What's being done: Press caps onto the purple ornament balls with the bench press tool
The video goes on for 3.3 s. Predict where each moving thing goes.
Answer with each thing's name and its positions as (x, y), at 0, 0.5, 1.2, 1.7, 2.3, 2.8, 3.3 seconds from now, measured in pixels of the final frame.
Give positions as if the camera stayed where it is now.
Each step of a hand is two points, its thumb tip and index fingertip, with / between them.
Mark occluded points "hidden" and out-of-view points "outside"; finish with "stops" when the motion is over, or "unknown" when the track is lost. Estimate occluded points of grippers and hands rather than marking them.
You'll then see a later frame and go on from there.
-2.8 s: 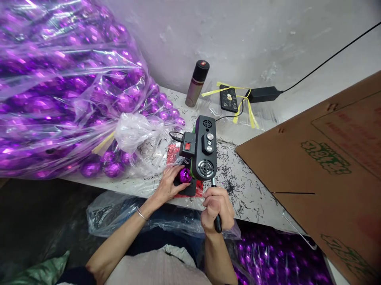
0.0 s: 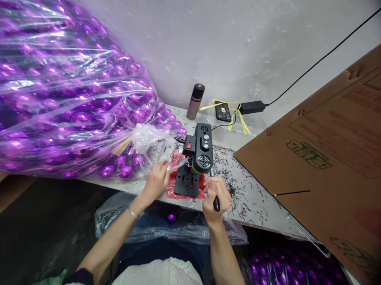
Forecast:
purple ornament ball: hidden hidden (176, 178) (185, 176) (190, 178) stops
right hand: (211, 185)/(203, 194) (211, 185)/(204, 196) (211, 184)/(204, 194) (210, 185)/(204, 195) (211, 187)/(203, 195) (207, 192)/(199, 196) (209, 190)/(202, 195)

